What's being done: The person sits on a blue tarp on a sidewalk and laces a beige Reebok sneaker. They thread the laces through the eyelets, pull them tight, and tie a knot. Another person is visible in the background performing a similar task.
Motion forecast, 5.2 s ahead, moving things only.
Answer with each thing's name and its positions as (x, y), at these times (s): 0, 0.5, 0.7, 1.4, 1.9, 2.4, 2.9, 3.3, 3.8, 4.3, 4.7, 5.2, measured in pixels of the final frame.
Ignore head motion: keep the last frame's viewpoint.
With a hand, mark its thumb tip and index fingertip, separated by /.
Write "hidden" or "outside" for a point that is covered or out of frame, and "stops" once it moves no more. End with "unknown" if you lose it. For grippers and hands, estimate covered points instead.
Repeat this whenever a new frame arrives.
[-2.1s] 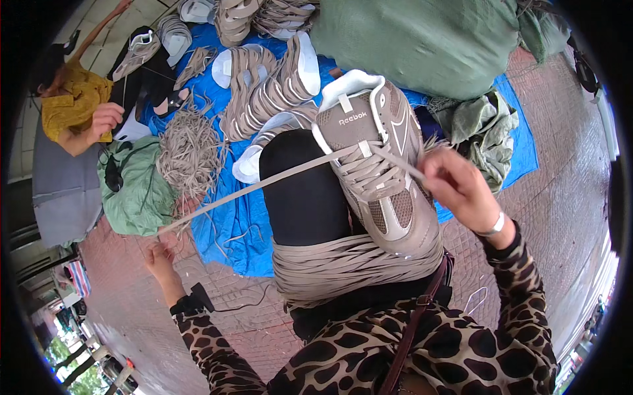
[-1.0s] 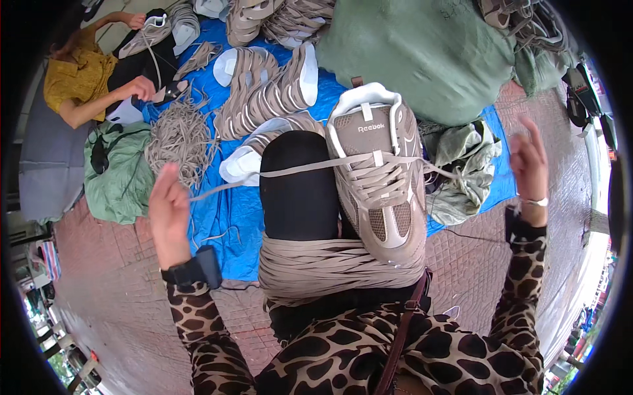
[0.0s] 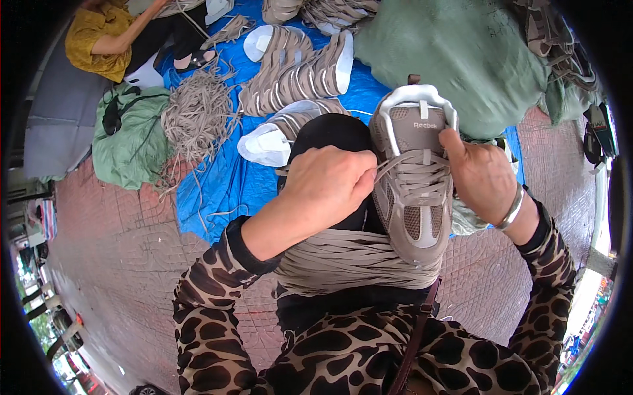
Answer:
beige Reebok sneaker upper: (415, 175) (416, 175) (418, 172) (426, 164) (426, 164) (426, 164) (431, 167) (421, 181) (423, 176) (417, 174) (419, 176) (414, 175)
beige flat shoelace: (417, 173) (420, 173) (422, 171) (420, 154) (414, 158) (413, 150) (414, 154) (415, 171) (425, 159) (419, 153) (423, 159) (421, 164)
left hand: (368, 171)/(365, 172) (383, 165)/(374, 170) (382, 161)/(377, 152) (412, 75)/(411, 78) (424, 30)/(433, 45) (402, 49)/(399, 49) (397, 116)/(396, 103) (381, 161)/(378, 151) (401, 165)/(403, 156) (378, 159)/(376, 148) (396, 181)/(395, 172) (387, 183)/(386, 175)
right hand: (455, 154)/(453, 142) (459, 154)/(454, 141) (460, 151)/(456, 141) (431, 49)/(427, 56) outside (434, 19)/(420, 28) (427, 27)/(413, 38) (425, 90)/(412, 103) (472, 42)/(448, 37) (492, 32)/(466, 22) (492, 44)/(465, 34) (476, 37)/(449, 31)

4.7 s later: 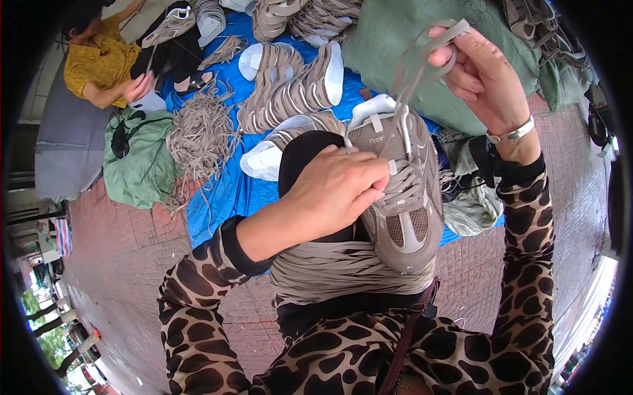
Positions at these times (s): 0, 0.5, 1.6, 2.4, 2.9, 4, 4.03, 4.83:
left hand: (374, 193)/(371, 185) (365, 196)/(362, 188) (394, 97)/(386, 107) (165, 56)/(187, 29) (182, 190)/(185, 177) (351, 170)/(346, 171) (352, 171)/(347, 171) (359, 171)/(353, 162)
right hand: (461, 37)/(430, 31) (441, 33)/(412, 32) outside (559, 84)/(549, 71) (538, 137)/(526, 126) (432, 139)/(417, 119) (432, 139)/(417, 119) (432, 157)/(434, 145)

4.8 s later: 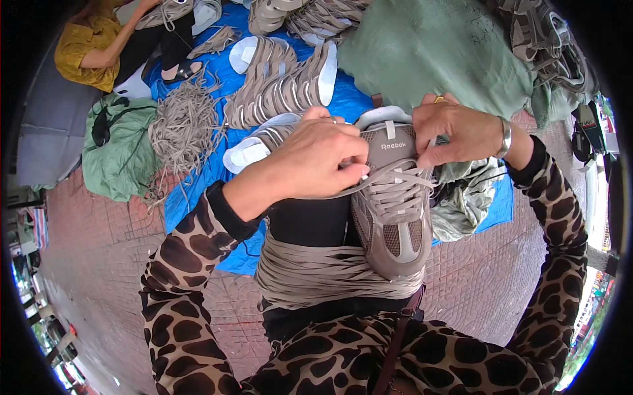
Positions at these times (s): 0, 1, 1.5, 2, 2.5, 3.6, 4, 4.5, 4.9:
beige flat shoelace: (396, 188) (389, 178) (393, 175) (396, 179) (393, 181) (382, 188) stops
left hand: (358, 177)/(352, 167) (388, 12)/(402, 15) (290, 107)/(298, 113) (392, 137)/(387, 133) (402, 141)/(398, 133) (194, 108)/(209, 94) (334, 158)/(333, 161) (350, 168)/(343, 169) (358, 163)/(362, 144)
right hand: (430, 168)/(432, 156) outside (496, 108)/(481, 75) (424, 142)/(410, 122) (415, 140)/(408, 124) (377, 148)/(370, 137) (396, 195)/(391, 187) stops

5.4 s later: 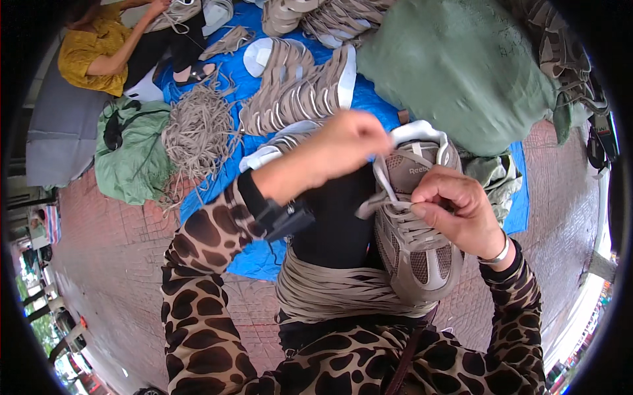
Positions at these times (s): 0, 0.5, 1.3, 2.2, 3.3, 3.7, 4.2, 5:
beige Reebok sneaker upper: (415, 215) (422, 218) (400, 168) (187, 95) hidden hidden hidden hidden
beige Reebok sneaker upper: hidden hidden (401, 210) (531, 136) (417, 199) (403, 214) (404, 213) (396, 214)
left hand: (388, 145)/(384, 151) (318, 117)/(312, 106) (402, 221)/(397, 165) (58, 161)/(82, 128) (404, 315)/(424, 304) (399, 272)/(423, 246) (415, 220)/(441, 178) (408, 244)/(416, 198)
right hand: (419, 212)/(420, 206) (468, 203)/(464, 192) (444, 205)/(444, 201) (560, 147)/(565, 145) (458, 212)/(444, 205) (446, 215)/(441, 215) (437, 122)/(427, 126) (419, 122)/(424, 122)

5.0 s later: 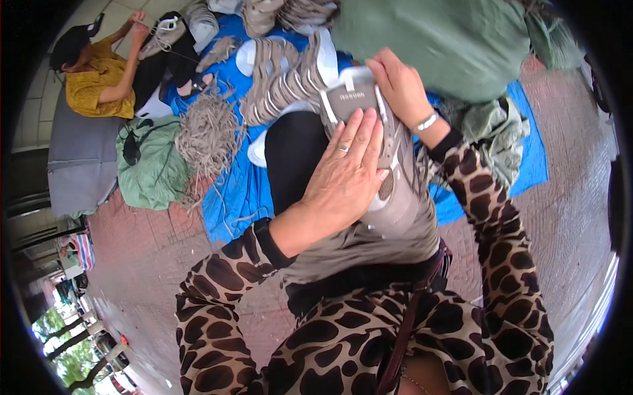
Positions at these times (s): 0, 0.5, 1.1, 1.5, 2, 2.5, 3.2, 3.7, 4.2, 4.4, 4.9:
beige flat shoelace: hidden hidden hidden (427, 247) (450, 217) (364, 201) (378, 209) (370, 155) stops
left hand: (384, 173)/(377, 124) (364, 212)/(371, 202) (407, 245)/(403, 238) (414, 253)/(410, 249) (419, 275)/(414, 281) (244, 265)/(254, 284) (374, 224)/(348, 214) (354, 158)/(349, 148) stops
right hand: (369, 63)/(376, 63) (423, 249)/(425, 239) (412, 250)/(413, 235) (437, 253)/(431, 251) (503, 186)/(492, 166) (589, 106)/(588, 97) (384, 210)/(380, 208) (388, 150)/(389, 144) (390, 149)/(396, 146) (389, 149)/(386, 146) (390, 154)/(392, 153)

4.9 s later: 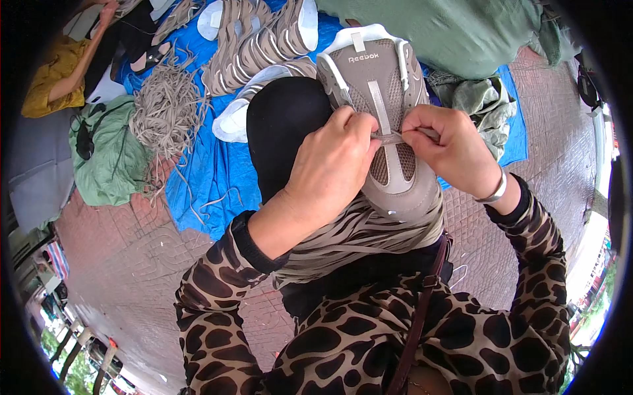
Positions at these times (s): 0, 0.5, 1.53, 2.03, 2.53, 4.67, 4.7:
beige Reebok sneaker upper: (381, 122) (380, 121) (386, 124) (386, 124) (386, 124) (396, 125) (395, 124)
left hand: (372, 142)/(368, 129) (371, 140)/(367, 127) (303, 135)/(295, 135) (171, 132)/(191, 111) (98, 273)/(93, 270) (359, 150)/(370, 120) (358, 151)/(370, 119)
right hand: (413, 137)/(414, 136) (408, 130)/(408, 123) (473, 125)/(476, 120) (498, 135)/(492, 131) (565, 167)/(564, 162) (433, 136)/(436, 140) (431, 136)/(434, 139)

